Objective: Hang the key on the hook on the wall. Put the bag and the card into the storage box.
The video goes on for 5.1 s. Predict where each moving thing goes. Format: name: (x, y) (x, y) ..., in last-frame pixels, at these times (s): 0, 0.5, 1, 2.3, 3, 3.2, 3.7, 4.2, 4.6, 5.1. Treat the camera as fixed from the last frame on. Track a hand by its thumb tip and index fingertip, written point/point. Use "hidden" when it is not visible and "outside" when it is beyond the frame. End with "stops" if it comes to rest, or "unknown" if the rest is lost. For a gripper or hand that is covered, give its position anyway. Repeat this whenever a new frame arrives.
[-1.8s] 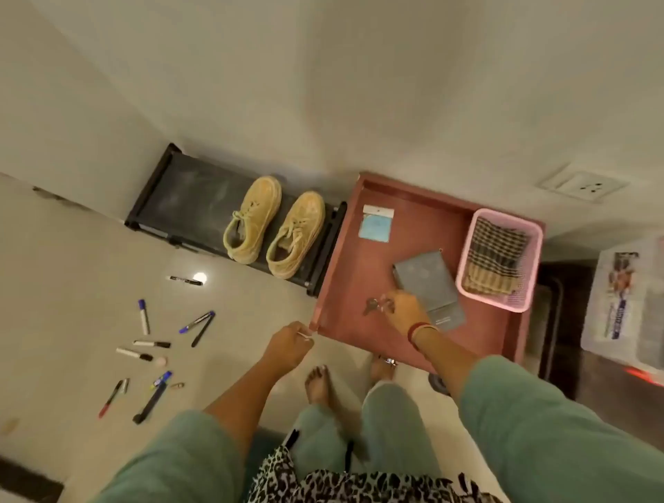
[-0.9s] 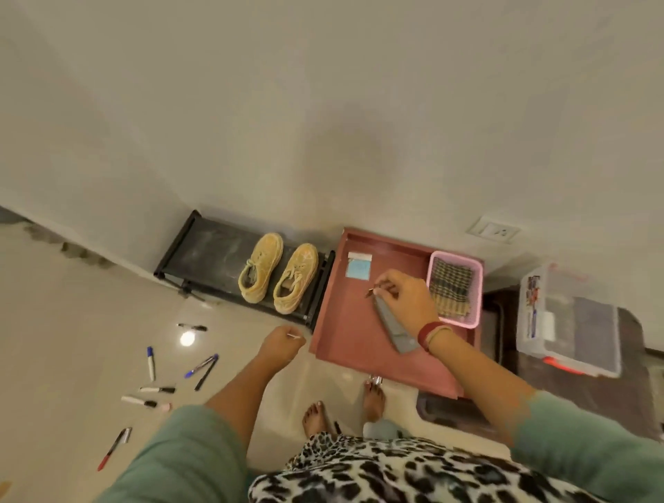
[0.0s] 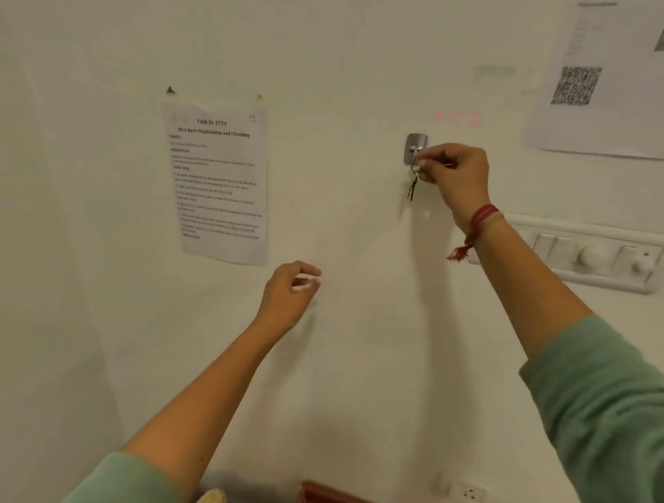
left hand: (316, 279)/(321, 274) (330, 337)/(328, 323) outside outside outside outside outside outside outside outside
right hand: (423, 166)/(417, 158) (418, 174)/(425, 171) outside outside outside outside outside outside outside outside

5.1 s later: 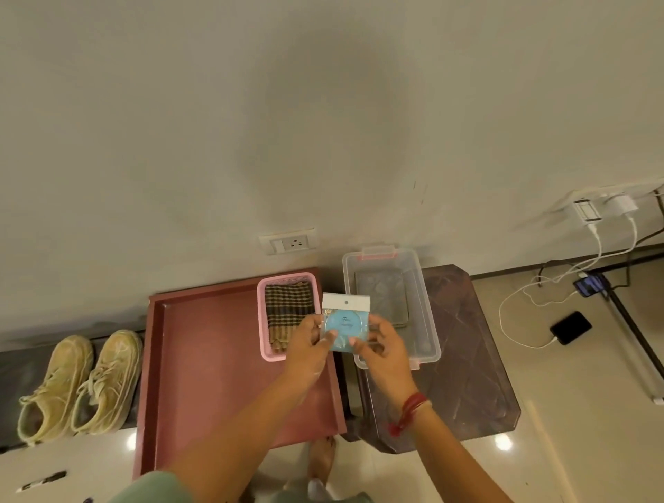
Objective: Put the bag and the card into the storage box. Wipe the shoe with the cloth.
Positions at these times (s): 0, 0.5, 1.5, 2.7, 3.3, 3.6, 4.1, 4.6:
blue card packet with white header: (344, 322) (382, 288) (388, 291) stops
checked cloth: (289, 312) (289, 312) (287, 308) (221, 378) (225, 396) (228, 436) (216, 449) (167, 495)
yellow sneaker: (108, 382) (108, 382) (108, 382) (108, 382) (84, 421) (86, 470) (197, 460) (180, 470)
left hand: (334, 331)/(331, 320) (302, 345)/(298, 334) (205, 368)/(204, 355) (105, 450)/(92, 416) (89, 470)/(51, 434) outside outside/(169, 479) outside/(120, 495)
right hand: (351, 338)/(359, 320) (388, 303)/(402, 281) (269, 321)/(275, 298) (220, 399)/(203, 382) (227, 408)/(209, 396) (238, 453)/(219, 444) (227, 457)/(208, 448) outside

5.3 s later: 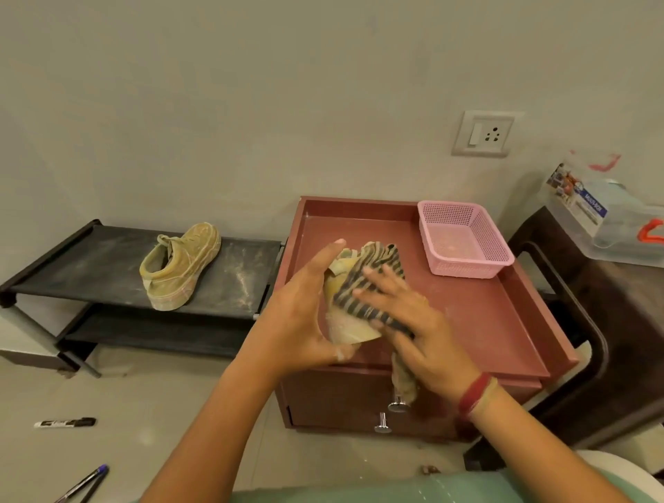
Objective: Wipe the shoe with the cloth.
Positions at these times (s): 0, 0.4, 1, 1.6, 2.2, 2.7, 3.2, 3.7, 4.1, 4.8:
checked cloth: (371, 288) (361, 288) (346, 292) (342, 301) (338, 301) (332, 305) (338, 293) (346, 310) (339, 305) (368, 317)
yellow sneaker: (348, 299) (342, 300) (324, 303) (312, 304) (304, 308) (302, 308) (309, 307) (308, 308) (305, 308) (315, 308)
left hand: (362, 346)/(348, 239) (352, 348)/(340, 253) (317, 358)/(316, 256) (295, 362)/(290, 275) (290, 363)/(285, 274) (281, 365)/(280, 269) (295, 365)/(284, 272) (282, 360)/(293, 278) (282, 357)/(292, 278) (283, 358)/(299, 279)
right hand: (376, 310)/(357, 279) (352, 314)/(334, 281) (332, 316)/(316, 283) (329, 326)/(312, 292) (334, 322)/(309, 291) (323, 333)/(297, 312) (320, 313)/(295, 290) (332, 295)/(319, 268) (325, 315)/(307, 288) (366, 315)/(345, 289)

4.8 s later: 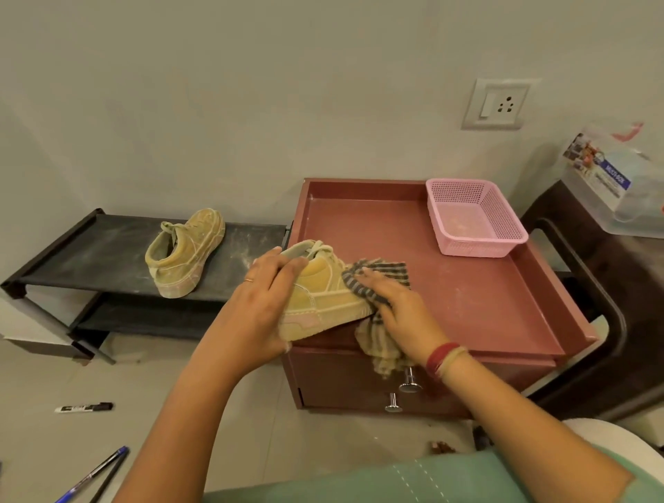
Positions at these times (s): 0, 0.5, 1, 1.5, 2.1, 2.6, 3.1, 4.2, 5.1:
checked cloth: (379, 301) (388, 299) (357, 297) (360, 296) (349, 291) (330, 291) (364, 309) (366, 299) (402, 307)
yellow sneaker: (324, 292) (319, 291) (313, 292) (309, 289) (307, 290) (302, 290) (315, 294) (318, 292) (329, 290)
left hand: (294, 343)/(307, 263) (297, 336)/(304, 259) (294, 338)/(303, 257) (291, 338)/(294, 252) (296, 340)/(293, 249) (294, 339)/(291, 253) (297, 344)/(306, 261) (296, 338)/(310, 263) (295, 337)/(310, 271)
right hand: (376, 299)/(354, 272) (380, 294)/(363, 271) (358, 313)/(327, 289) (369, 311)/(336, 280) (349, 290)/(327, 264) (321, 306)/(294, 281) (339, 281)/(326, 263) (348, 280)/(329, 261) (390, 300)/(365, 284)

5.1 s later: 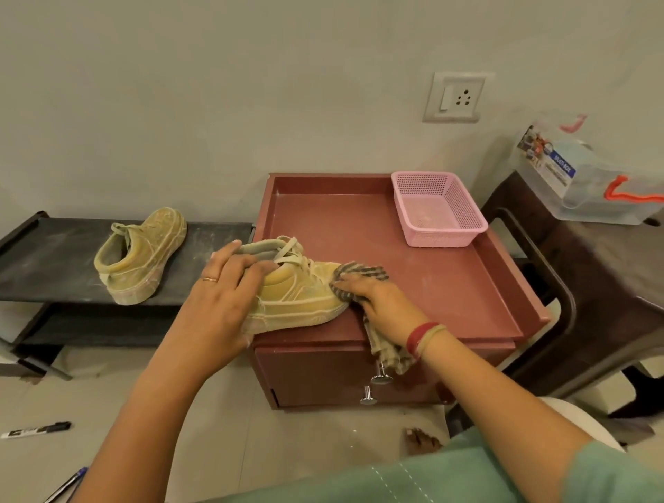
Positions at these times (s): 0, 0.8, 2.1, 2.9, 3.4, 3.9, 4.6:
checked cloth: (369, 301) (354, 305) (370, 302) (396, 291) (370, 303) (370, 301) (349, 294)
left hand: (260, 338)/(272, 269) (277, 314)/(266, 299) (288, 304)/(276, 253) (288, 304)/(276, 250) (290, 305)/(279, 256) (288, 307)/(281, 257) (261, 276)/(240, 239)
right hand: (357, 294)/(332, 279) (335, 293)/(318, 279) (344, 288)/(326, 271) (389, 260)/(378, 245) (340, 293)/(326, 270) (340, 284)/(327, 264) (336, 283)/(321, 258)

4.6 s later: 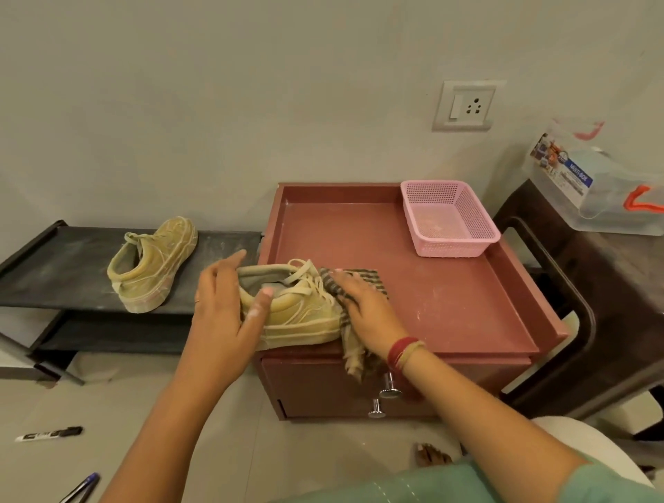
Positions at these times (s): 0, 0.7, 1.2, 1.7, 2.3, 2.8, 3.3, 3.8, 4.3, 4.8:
checked cloth: (357, 305) (362, 278) (325, 259) (342, 271) (318, 277) (319, 279) (340, 283) (324, 289) (339, 293) (314, 300)
yellow sneaker: (296, 306) (289, 302) (303, 260) (312, 275) (299, 274) (303, 271) (295, 287) (287, 296) (287, 296) (281, 293)
left hand: (268, 287)/(248, 249) (267, 294)/(213, 265) (340, 302)/(287, 207) (332, 308)/(295, 231) (322, 302)/(277, 232) (325, 296)/(286, 251) (303, 305)/(263, 247) (293, 315)/(259, 260) (291, 319)/(252, 267) (277, 331)/(237, 281)
right hand: (344, 293)/(329, 267) (367, 255)/(358, 235) (312, 303)/(284, 274) (329, 276)/(313, 246) (303, 304)/(286, 269) (298, 319)/(278, 278) (313, 287)/(307, 252) (301, 300)/(294, 260) (318, 301)/(312, 263) (284, 315)/(280, 277)

